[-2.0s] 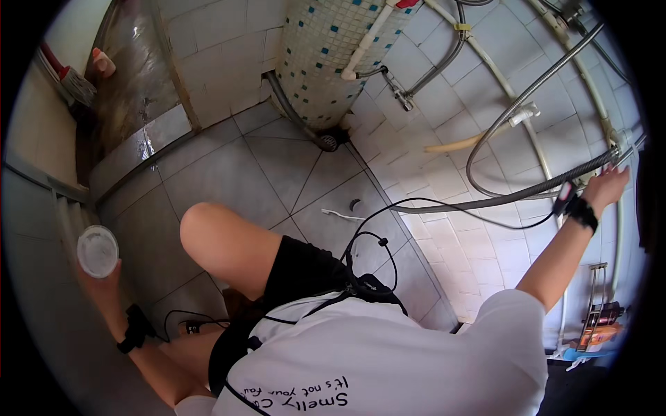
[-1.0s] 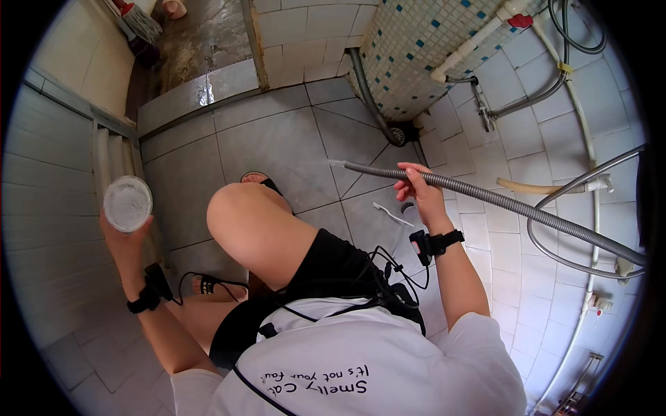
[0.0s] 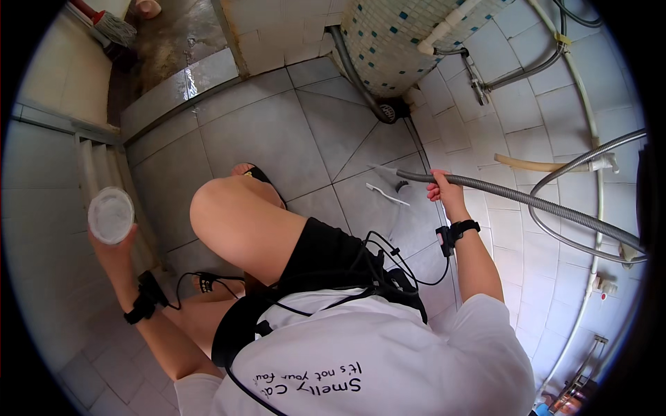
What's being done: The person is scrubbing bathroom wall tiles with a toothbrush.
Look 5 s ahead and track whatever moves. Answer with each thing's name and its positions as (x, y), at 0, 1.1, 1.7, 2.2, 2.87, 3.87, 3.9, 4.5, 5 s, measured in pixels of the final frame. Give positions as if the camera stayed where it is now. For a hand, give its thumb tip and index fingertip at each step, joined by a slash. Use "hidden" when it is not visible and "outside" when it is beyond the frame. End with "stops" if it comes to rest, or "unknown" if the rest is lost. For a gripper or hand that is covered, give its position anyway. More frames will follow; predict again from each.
clear plastic cup: (110, 215) (111, 216) (108, 219) (110, 215) (134, 107) (222, 32) (218, 36) (218, 36) (234, 62)
long gray corrugated water hose: (526, 199) (523, 182) (529, 120) (532, 142) (495, 207) stops
white and blue toothbrush: (387, 196) (387, 196) (387, 196) (387, 196) (387, 196) (387, 196) (387, 196) (380, 208) (387, 210)
left hand: (128, 219)/(98, 205) (131, 222)/(100, 206) (125, 224)/(94, 209) (129, 220)/(97, 205) (145, 125)/(111, 96) (238, 64)/(221, 19) (233, 65)/(216, 23) (229, 52)/(214, 36) (244, 76)/(231, 52)
right hand: (436, 170)/(431, 170) (432, 145)/(427, 143) (425, 55)/(419, 51) (437, 86)/(434, 82) (484, 206)/(482, 204) (540, 192)/(545, 188) (540, 192)/(545, 188) (391, 217)/(391, 214) (391, 224)/(395, 217)

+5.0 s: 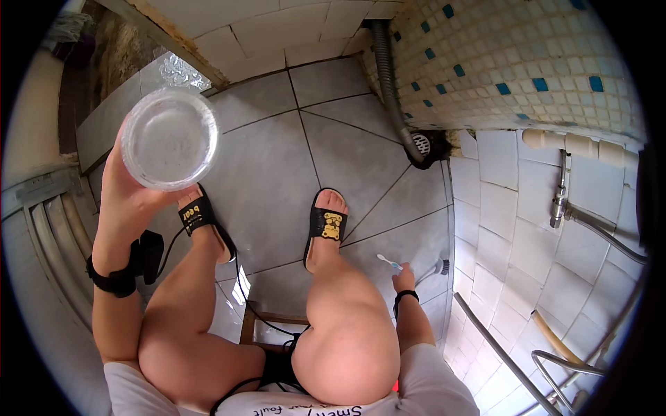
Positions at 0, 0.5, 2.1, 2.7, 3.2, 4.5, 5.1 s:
clear plastic cup: (170, 138) (173, 132) (201, 145) (210, 149) (190, 155) (202, 152) (207, 146)
white and blue toothbrush: (395, 264) (397, 254) (393, 141) (411, 27) (408, 34) (418, 33) (408, 53)
short thick gray drain hose: (389, 92) (389, 92) (374, 98) (379, 104) stops
left hand: (193, 180)/(165, 105) (197, 172)/(174, 112) (216, 184)/(194, 115) (225, 186)/(205, 117) (206, 194)/(181, 116) (219, 190)/(195, 115) (223, 184)/(201, 112)
right hand: (395, 274)/(402, 265) (393, 269)/(397, 267) (395, 147)/(401, 144) (421, 42)/(426, 41) (424, 58)/(428, 51) (432, 61)/(439, 52) (415, 63)/(423, 58)

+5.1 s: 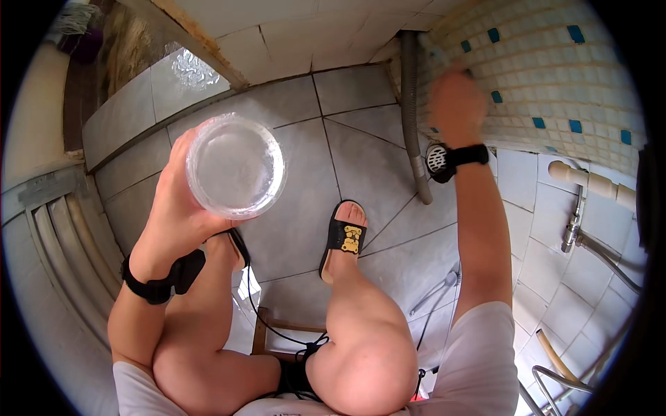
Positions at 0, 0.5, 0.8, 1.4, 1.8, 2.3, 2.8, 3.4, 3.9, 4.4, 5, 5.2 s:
clear plastic cup: (235, 166) (231, 163) (234, 164) (238, 162) (241, 161) (264, 165) (251, 161) (248, 168) stops
white and blue toothbrush: (447, 74) (438, 90) (388, 96) (398, 68) (377, 130) (319, 174) (374, 140) (401, 78) (406, 69) (400, 78) (395, 101) (400, 135)
right hand: (448, 81)/(455, 76) (441, 113)/(448, 117) (404, 104)/(413, 106) (396, 83)/(402, 79) (389, 150)/(386, 150) (352, 197)/(349, 185) (394, 169)/(393, 161) (398, 96)/(403, 99) (409, 87)/(417, 82) (405, 93)/(414, 89) (398, 116)/(396, 126) (396, 143)/(394, 150)

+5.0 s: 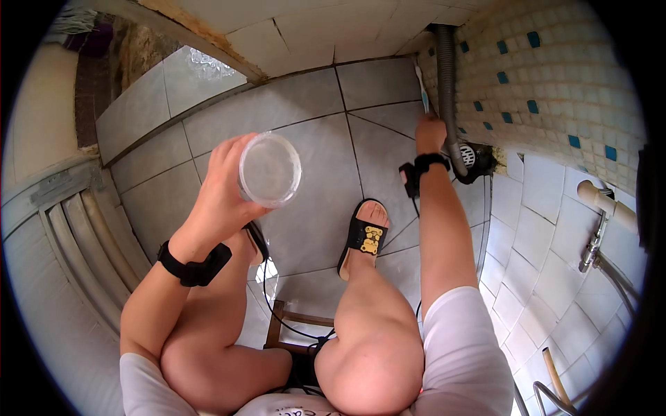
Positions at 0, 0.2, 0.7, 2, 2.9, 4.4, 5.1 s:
clear plastic cup: (270, 170) (267, 169) (266, 167) (267, 172) (273, 170) (262, 176) (258, 177)
white and blue toothbrush: (424, 95) (427, 131) (434, 138) (426, 72) (431, 93) (434, 64) (433, 51)
left hand: (274, 199)/(263, 138) (273, 199)/(260, 138) (270, 197)/(260, 134) (272, 199)/(261, 138) (280, 201)/(266, 135) (269, 206)/(257, 145) (268, 207)/(250, 142)
right hand: (426, 111)/(423, 121) (423, 139)/(420, 146) (427, 148)/(425, 153) (428, 86)/(440, 82) (430, 108)/(431, 116) (435, 78)/(442, 74) (444, 53)/(445, 46)

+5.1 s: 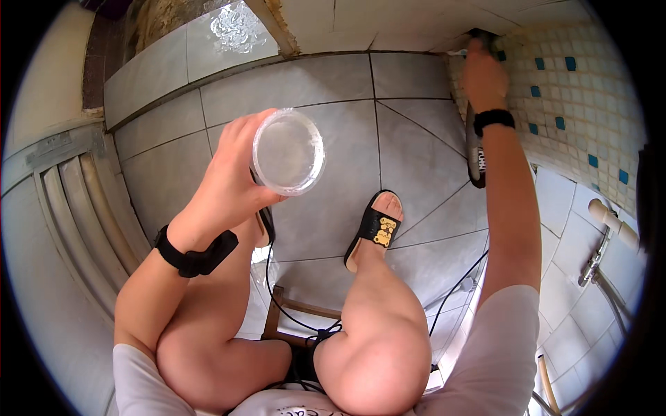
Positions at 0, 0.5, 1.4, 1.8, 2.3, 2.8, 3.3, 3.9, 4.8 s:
white and blue toothbrush: (462, 54) (464, 61) (507, 75) (503, 70) (524, 57) (538, 60) (516, 80) (554, 76) (482, 117)
right hand: (472, 58)/(474, 52) (474, 67)/(480, 66) (516, 104)/(520, 103) (513, 92)/(516, 84) (543, 87)/(546, 79) (547, 94)/(549, 87) (530, 112)/(537, 107) (564, 109)/(568, 112) (489, 137)/(494, 140)

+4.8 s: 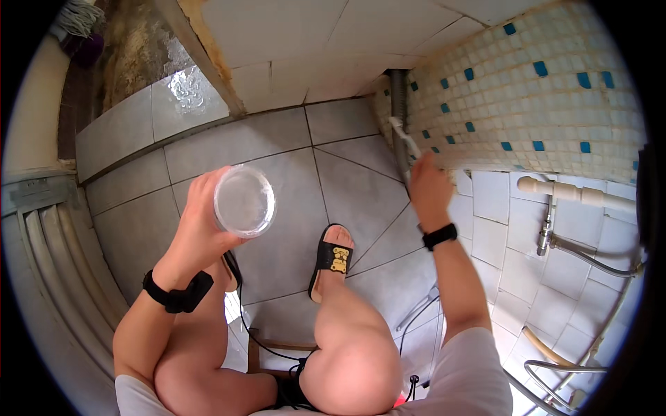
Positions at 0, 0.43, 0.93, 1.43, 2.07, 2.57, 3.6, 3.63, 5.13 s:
white and blue toothbrush: (409, 141) (379, 119) (391, 94) (381, 95) (381, 100) (380, 95) (375, 112) (377, 107) (376, 95)
right hand: (418, 157)/(424, 158) (377, 134)/(374, 135) (387, 99)/(383, 95) (385, 96)/(386, 101) (385, 89)/(386, 93) (384, 90)/(386, 96) (370, 125)/(370, 115) (370, 121)/(369, 112) (366, 116)/(379, 102)

